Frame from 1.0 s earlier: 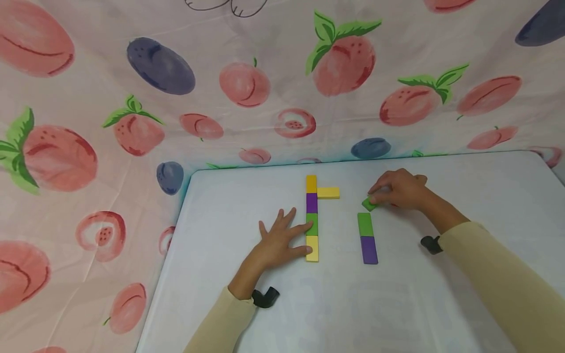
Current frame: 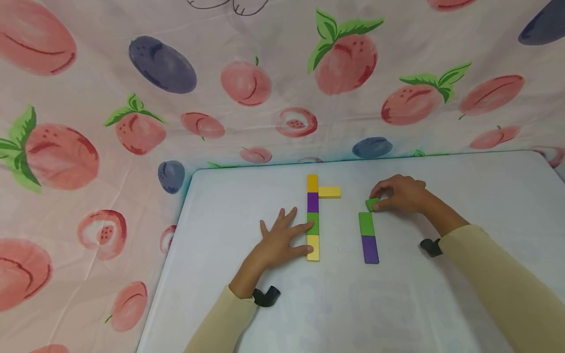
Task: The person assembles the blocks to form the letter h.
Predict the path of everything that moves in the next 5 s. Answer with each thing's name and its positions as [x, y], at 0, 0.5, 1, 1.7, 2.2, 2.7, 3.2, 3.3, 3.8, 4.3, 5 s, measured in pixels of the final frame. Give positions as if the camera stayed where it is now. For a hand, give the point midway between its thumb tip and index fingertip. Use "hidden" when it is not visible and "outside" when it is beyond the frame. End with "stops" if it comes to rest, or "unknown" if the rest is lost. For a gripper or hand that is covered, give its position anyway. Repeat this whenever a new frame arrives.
small green square block: [373, 204] [371, 202] [364, 190] [352, 191] [350, 193] stops
right hand: [373, 204] [371, 199] [364, 189] [351, 189] stops

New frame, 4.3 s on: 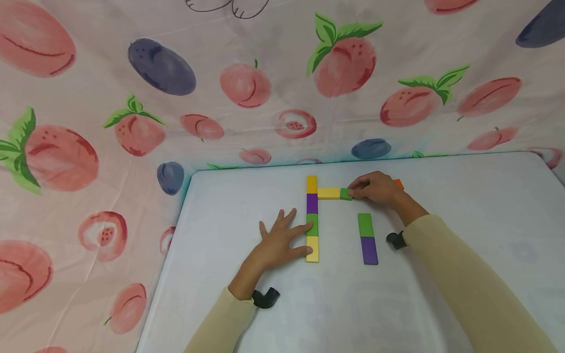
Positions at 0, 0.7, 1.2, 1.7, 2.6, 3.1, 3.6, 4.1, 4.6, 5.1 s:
small red square block: hidden hidden [399, 201] [399, 201] [399, 200] [399, 201] [393, 199] [378, 198] [366, 196] [359, 196]
right hand: [349, 191] [349, 191] [365, 178] [390, 188] [400, 198] [399, 199] [394, 195] [378, 194] [368, 193] [361, 193]

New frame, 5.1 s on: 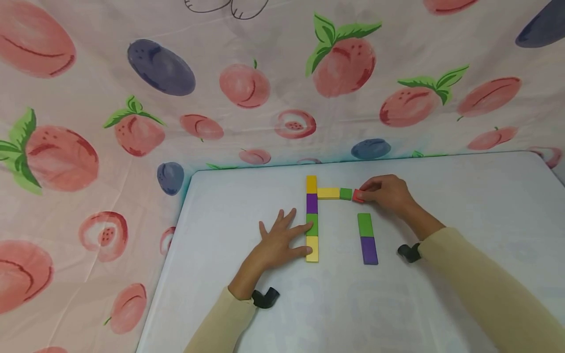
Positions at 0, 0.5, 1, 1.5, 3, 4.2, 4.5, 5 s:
right hand: [360, 193] [360, 193] [360, 193] [362, 195] [364, 189] [398, 182] stops

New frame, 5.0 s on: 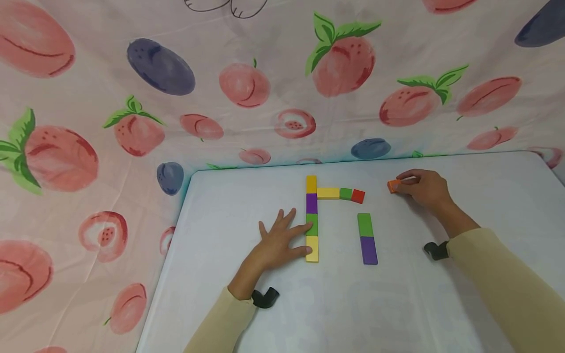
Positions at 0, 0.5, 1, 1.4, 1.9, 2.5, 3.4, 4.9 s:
small orange square block: [394, 185] [389, 190] [380, 197] [372, 202] [366, 204] stops
right hand: [397, 184] [392, 188] [382, 194] [374, 200] [368, 202] [366, 204] [367, 203] [365, 196]

